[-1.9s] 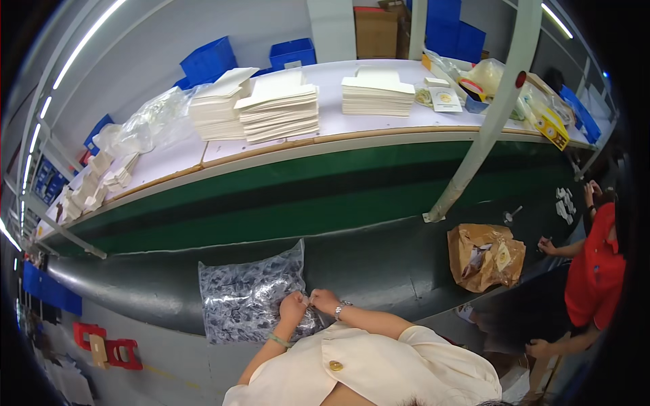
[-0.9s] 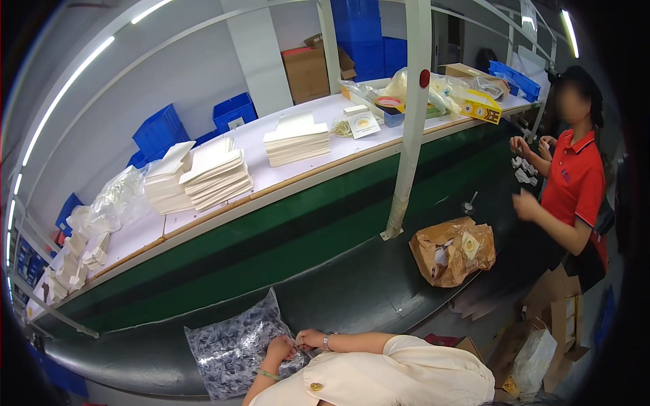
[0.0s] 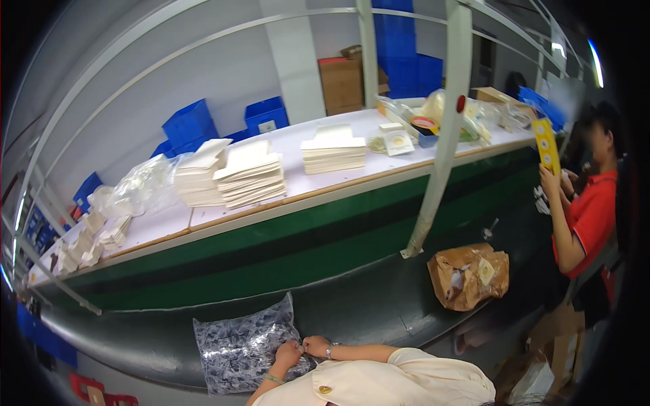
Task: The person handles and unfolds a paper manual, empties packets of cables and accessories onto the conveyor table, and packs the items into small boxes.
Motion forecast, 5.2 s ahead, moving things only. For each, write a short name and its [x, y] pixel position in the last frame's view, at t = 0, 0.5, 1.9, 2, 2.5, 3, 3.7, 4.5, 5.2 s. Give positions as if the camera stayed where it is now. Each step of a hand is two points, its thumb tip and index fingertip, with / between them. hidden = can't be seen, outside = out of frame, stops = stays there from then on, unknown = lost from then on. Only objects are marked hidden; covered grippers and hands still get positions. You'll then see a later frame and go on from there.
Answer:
large clear bag of dark accessory packets: [247, 348] [248, 346] [252, 343] [250, 344] [247, 345] [244, 345] [224, 344] [221, 342] [226, 341]
small clear accessory packet: hidden hidden hidden hidden hidden hidden [362, 338] [365, 341] [378, 345]
left hand: [303, 347]/[300, 352] [308, 345]/[305, 351] [304, 347]/[297, 342] [313, 353]/[304, 331] [316, 354]/[311, 338] [312, 347]/[308, 341] [265, 345]/[264, 343] [264, 345]/[260, 343] [272, 336]/[270, 334]
right hand: [303, 348]/[304, 348] [312, 346]/[317, 342] [304, 344]/[304, 344] [307, 345]/[306, 344] [314, 342]/[313, 342] [308, 342]/[315, 343] [357, 334]/[360, 338] [357, 337]/[361, 338] [376, 335]/[374, 335]

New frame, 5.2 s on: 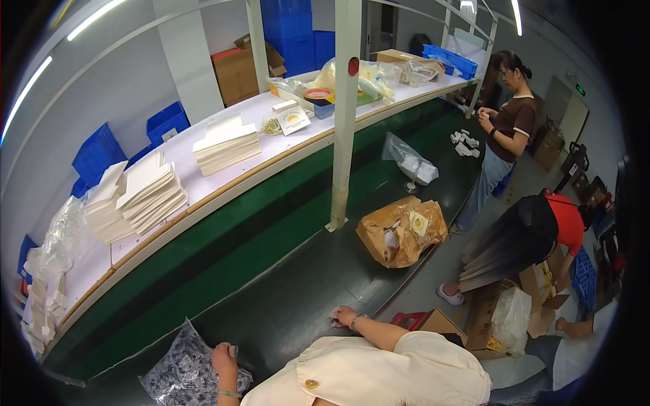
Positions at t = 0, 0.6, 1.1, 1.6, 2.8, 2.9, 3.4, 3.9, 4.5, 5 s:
small clear accessory packet: [336, 322] [323, 321] [288, 336] [281, 354] [289, 352] [292, 350] [283, 336] [285, 334] [287, 333] [289, 331]
small clear accessory packet: [233, 351] [249, 343] [236, 345] stops
left hand: [232, 349]/[229, 347] [260, 344]/[251, 335] [285, 337]/[285, 336] [271, 354]/[271, 354] [290, 351]/[291, 352] [291, 350]/[293, 351] [275, 336]/[275, 335] [287, 337]/[286, 338] [295, 335]/[296, 335] [298, 333]/[299, 332]
right hand: [330, 313]/[329, 314] [319, 315]/[318, 315] [294, 329]/[294, 328] [374, 233]/[374, 230] [411, 247]/[413, 243] [410, 249]/[413, 244] [399, 250]/[395, 243] [394, 256]/[400, 246] [400, 261]/[406, 247] [398, 262]/[399, 248]

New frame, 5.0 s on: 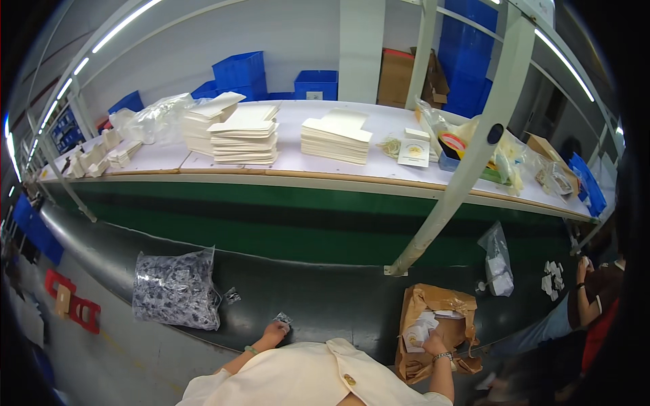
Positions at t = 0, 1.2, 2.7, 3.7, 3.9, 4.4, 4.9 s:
stack of white paper manuals: [417, 335] [333, 309] [325, 328] [331, 334] [332, 335] [333, 340] [324, 321]
left hand: [287, 328]/[289, 328] [327, 315]/[332, 302] [324, 340]/[321, 323] [320, 355]/[330, 327] [319, 357]/[333, 328] [323, 361]/[341, 328] [322, 326]/[322, 319]
right hand: [413, 344]/[426, 333] [341, 317]/[343, 310] [343, 326]/[343, 324] [350, 324]/[346, 323] [352, 326]/[349, 326] [359, 331]/[358, 328] [413, 318]/[415, 312]

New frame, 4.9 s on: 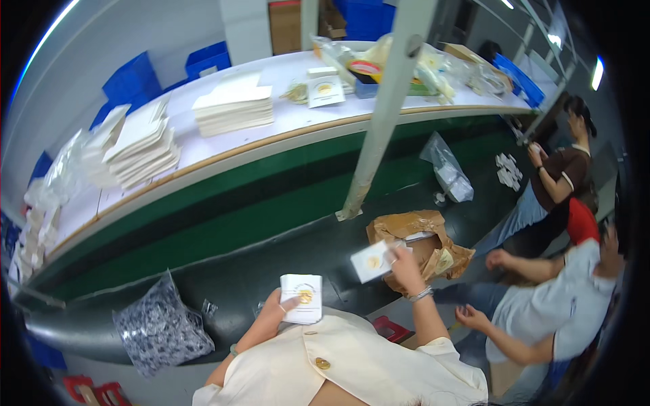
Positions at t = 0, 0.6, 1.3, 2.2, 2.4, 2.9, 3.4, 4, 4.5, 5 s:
stack of white paper manuals: [302, 298] [412, 242] [435, 230] hidden hidden hidden hidden hidden hidden hidden
white paper manual with yellow logo: [372, 261] [353, 313] [347, 304] [318, 154] [330, 101] [288, 109] stops
white paper manual with yellow logo: [325, 91] [325, 91] [325, 91] [325, 91] [325, 91] [322, 91] [333, 108] [298, 253] [296, 266] [289, 273]
left hand: [303, 302]/[299, 293] [407, 250]/[401, 234] [386, 265]/[388, 252] [270, 280]/[275, 278] [270, 286]/[275, 283] [265, 296]/[269, 296] [265, 298]/[269, 296] [285, 266]/[289, 258] [281, 277]/[286, 275] [267, 271]/[279, 263]
right hand: [387, 254]/[387, 248] [361, 307]/[359, 304] [353, 298]/[352, 296] [337, 155]/[334, 151] [331, 110]/[333, 98] [322, 97]/[342, 89] [349, 113]/[349, 108] [320, 260]/[317, 254] [325, 271]/[316, 268] [321, 282]/[307, 274]

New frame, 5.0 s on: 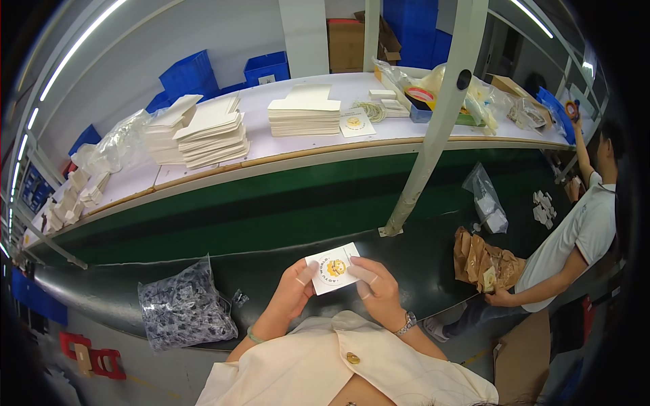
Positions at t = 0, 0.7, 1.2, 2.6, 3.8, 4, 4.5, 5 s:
white paper manual with yellow logo: [335, 268] [340, 275] [338, 265] [342, 263] [331, 261] [329, 262] [321, 268] [319, 267]
right hand: [363, 281]/[353, 270] [361, 268]/[359, 261] [360, 269]/[356, 266] [359, 268]/[357, 267] [350, 274]/[351, 267] [347, 276]/[349, 267] [349, 273]/[347, 264] [350, 268]/[343, 262]

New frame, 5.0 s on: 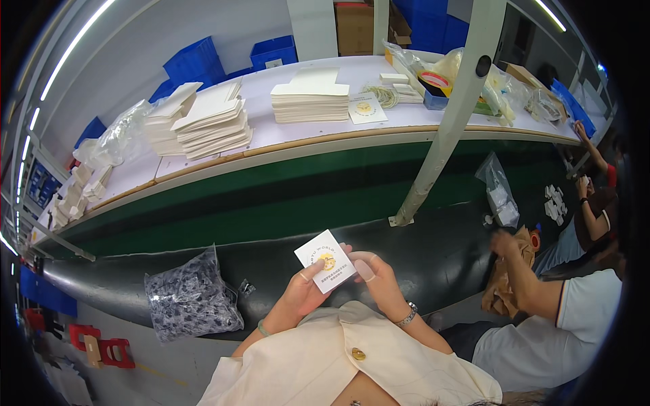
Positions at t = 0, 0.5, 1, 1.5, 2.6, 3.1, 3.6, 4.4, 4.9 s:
white paper manual with yellow logo: [326, 261] [337, 253] [337, 254] [338, 252] [338, 249] [340, 249] [340, 248] [339, 248] [364, 214]
left hand: [323, 261]/[341, 248] [322, 260]/[330, 252] [319, 263]/[327, 258] [325, 266]/[327, 258] [326, 268]/[328, 257] [327, 268]/[327, 256] [326, 268]/[328, 256] [326, 268]/[327, 257] [320, 271]/[323, 261]
right hand: [358, 263]/[351, 256] [363, 261]/[358, 257] [359, 263]/[356, 258] [360, 263]/[358, 257] [362, 264]/[359, 254] [363, 264]/[361, 252] [363, 263]/[361, 251] [362, 263]/[360, 255] [387, 229]/[386, 217]

